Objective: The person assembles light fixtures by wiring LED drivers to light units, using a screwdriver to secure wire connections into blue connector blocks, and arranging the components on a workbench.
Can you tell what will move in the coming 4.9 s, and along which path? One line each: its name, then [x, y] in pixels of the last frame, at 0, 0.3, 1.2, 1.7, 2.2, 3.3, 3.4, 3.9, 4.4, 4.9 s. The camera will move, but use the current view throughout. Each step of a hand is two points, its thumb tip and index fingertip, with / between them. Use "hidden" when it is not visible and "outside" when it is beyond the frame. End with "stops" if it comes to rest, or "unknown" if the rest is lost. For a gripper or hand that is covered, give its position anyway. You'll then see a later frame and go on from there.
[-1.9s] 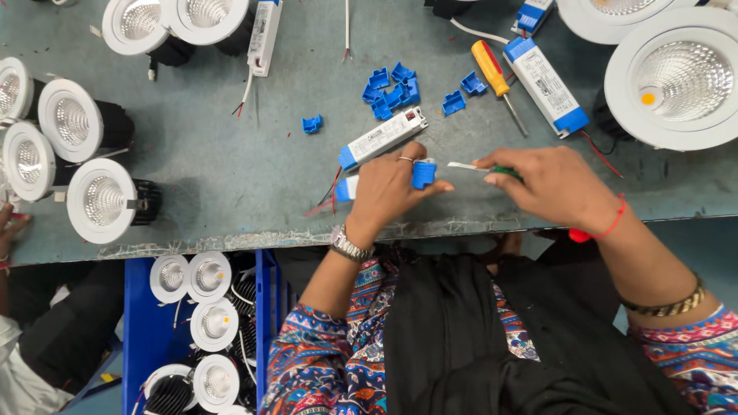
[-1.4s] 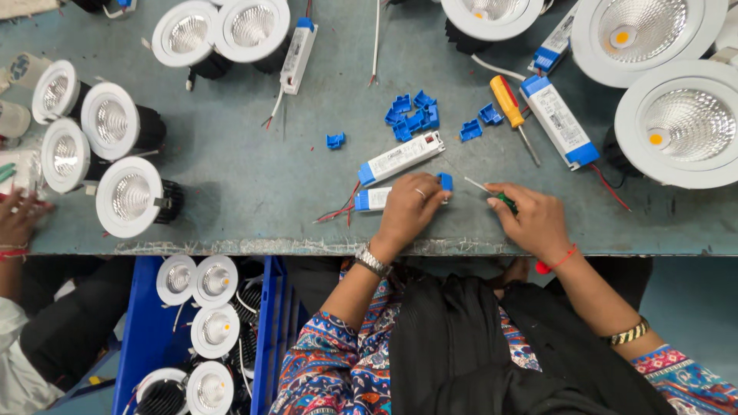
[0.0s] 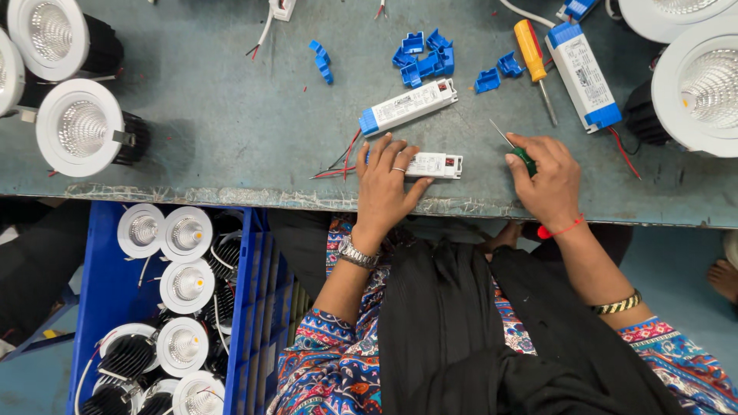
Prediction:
slim white LED driver with blue end: [415, 165] [415, 165] [415, 165] [415, 165] [415, 165] [415, 165] [403, 154] [504, 142] stops
slim white LED driver with blue end: [408, 106] [408, 106] [408, 106] [408, 106] [408, 106] [382, 104] [404, 91] stops
small green-handled screwdriver: [519, 153] [530, 136] [536, 128] [573, 125] [521, 108] hidden hidden hidden hidden hidden
white round downlight with black heatsink: outside outside outside hidden hidden hidden hidden outside outside [312, 132]
left hand: [429, 179]/[415, 149] [429, 179]/[415, 148] [433, 179]/[415, 149] [516, 355]/[641, 327] [166, 135]/[153, 132] [396, 254]/[403, 236] [450, 298]/[470, 273] outside outside [338, 172]/[313, 158]
right hand: [510, 157]/[509, 138] [498, 158]/[500, 147] [517, 135]/[513, 122] [575, 137]/[577, 127] [517, 120]/[516, 103] [369, 140]/[351, 119] [392, 162]/[371, 140] [494, 158]/[506, 121] [488, 155]/[503, 117] [405, 189]/[389, 174]

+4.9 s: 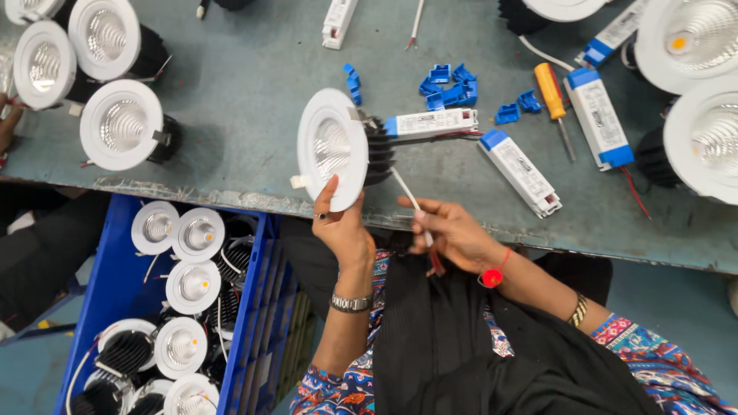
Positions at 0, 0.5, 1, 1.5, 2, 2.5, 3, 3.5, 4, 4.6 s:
slim white LED driver with blue end: [520, 173] [520, 173] [505, 169] [480, 181] [483, 194] [486, 181] [485, 175] stops
yellow and red screwdriver: [552, 100] [552, 100] [552, 100] [552, 100] [552, 100] [552, 100] [537, 79] [576, 75] [535, 146] [482, 168]
white round downlight with black heatsink: [337, 150] [365, 151] stops
left hand: [357, 191]/[334, 175] [455, 211]/[460, 190] [473, 204]/[474, 199] [461, 203]/[461, 200] [435, 215]/[432, 214] [432, 196]/[429, 197] [432, 192]/[429, 191] [437, 192]/[432, 194] [438, 194]/[434, 193] [438, 198]/[433, 198]
right hand: [422, 212]/[405, 196] [471, 206]/[472, 201] [524, 190]/[524, 186] [496, 207]/[495, 175] [493, 213]/[472, 191] [496, 174]/[496, 145] [535, 96]/[538, 70] [566, 101]/[584, 58] [520, 157]/[572, 114] [472, 180]/[497, 143]

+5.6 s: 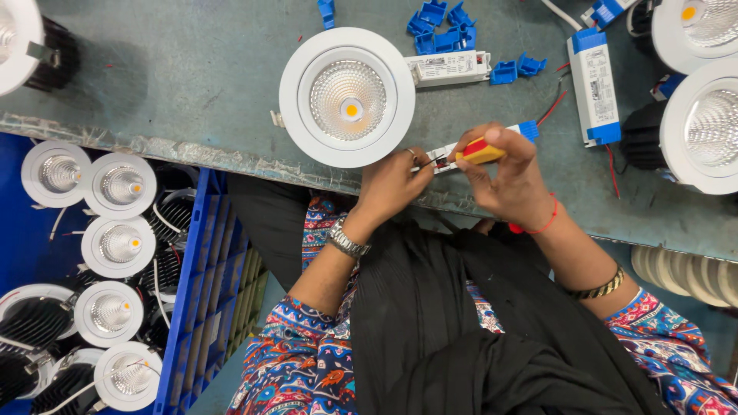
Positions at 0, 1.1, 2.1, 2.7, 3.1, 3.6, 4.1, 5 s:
yellow and red screwdriver: [476, 153] [526, 91] [493, 136] [488, 142] [481, 147] [483, 146] [480, 151] outside
left hand: [430, 168]/[423, 166] [430, 160]/[423, 158] [431, 161]/[425, 158] [433, 162]/[426, 159] [433, 163]/[425, 160] [433, 164]/[424, 161] [432, 163]/[424, 161] [448, 169]/[436, 144]
right hand: [458, 161]/[487, 136] [528, 84]/[571, 53] [468, 147]/[513, 103] [463, 154]/[497, 119] [458, 158]/[488, 131] [459, 159]/[487, 132] [459, 163]/[485, 137] [528, 8]/outside

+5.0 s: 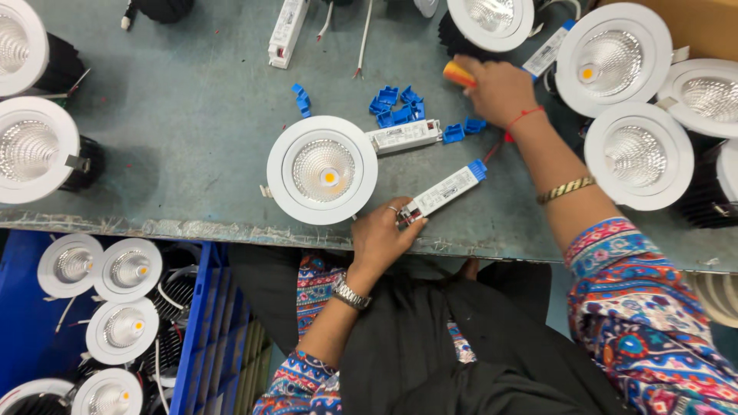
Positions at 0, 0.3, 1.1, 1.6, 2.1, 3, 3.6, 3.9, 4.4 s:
slim white LED driver with blue end: [443, 193] [452, 208] [452, 208] [452, 208] [452, 208] [452, 208] [466, 206] [467, 203] [466, 213]
yellow and red screwdriver: [466, 77] [483, 118] stops
small blue plastic end cap: [453, 134] [455, 135] [422, 209] [411, 227] [419, 221] [421, 225] [425, 218] [426, 213] [434, 218]
left hand: [424, 221]/[411, 200] [427, 221]/[416, 198] [416, 216]/[410, 216] [414, 220]/[412, 219] [416, 225]/[412, 221] [417, 224]/[413, 223] [418, 220]/[415, 218] [420, 224]/[415, 223] [433, 230]/[429, 209]
right hand: [468, 87]/[463, 50] [455, 140]/[459, 126] [449, 210]/[441, 193] [435, 226]/[423, 206] [434, 229]/[425, 208] [435, 231]/[429, 202] [440, 228]/[433, 208] [440, 232]/[431, 211] [452, 234]/[443, 208]

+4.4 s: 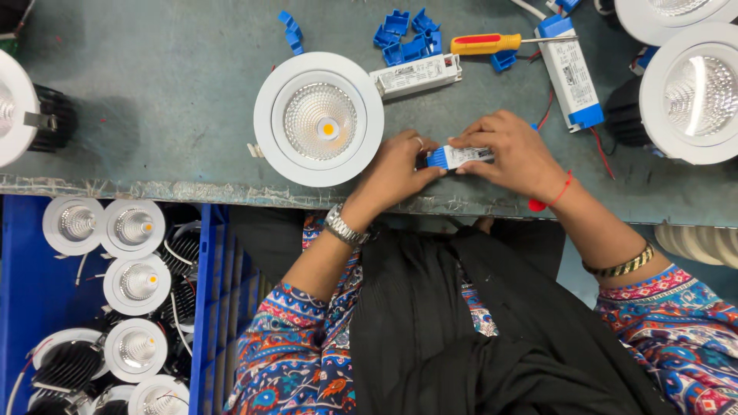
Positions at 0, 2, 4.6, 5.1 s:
white round downlight with black heatsink: [319, 119] outside outside outside
left hand: [441, 170]/[436, 146] outside outside outside
right hand: [463, 173]/[452, 144] outside [479, 153]/[477, 141] [498, 135]/[493, 126]

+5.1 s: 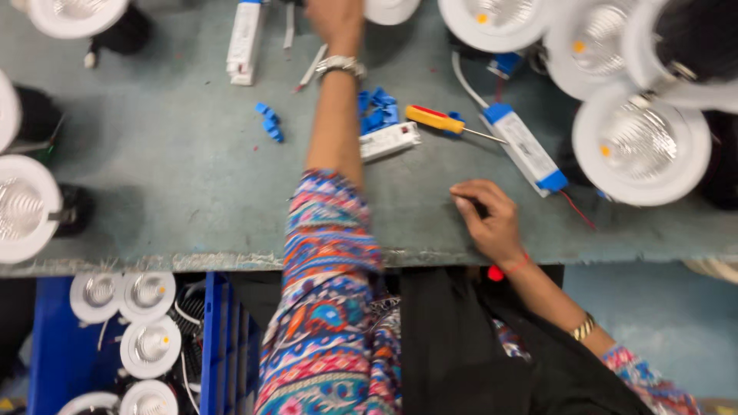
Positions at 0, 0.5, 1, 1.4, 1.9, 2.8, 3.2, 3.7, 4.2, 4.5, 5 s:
slim white LED driver with blue end: [382, 143] [382, 143] [382, 143] [382, 143] [382, 143] [362, 147] [432, 197] [427, 196] [415, 204] [409, 206] [414, 201]
yellow and red screwdriver: [444, 122] [444, 122] [444, 122] [444, 122] [444, 122] [444, 122] [444, 122] [444, 122] [444, 122] [444, 122] [441, 87]
white round downlight with black heatsink: hidden [265, 98] [267, 217] [246, 193] stops
left hand: outside/[309, 13] [246, 124]/[267, 97] [266, 244]/[272, 226] [374, 249]/[374, 234] [374, 236]/[373, 230] [349, 223]/[353, 210] [361, 221]/[363, 214] [364, 228]/[359, 231] [369, 243]/[363, 243] [367, 239]/[359, 241] [362, 228]/[358, 231]
right hand: [458, 200]/[453, 193] [431, 213]/[447, 170] [389, 234]/[384, 228] [392, 224]/[390, 220] [396, 228]/[398, 224] [373, 161]/[342, 136] [421, 188]/[422, 133] [425, 177]/[439, 139] [417, 227]/[412, 191] [411, 218]/[413, 184] [438, 106]/[430, 72]

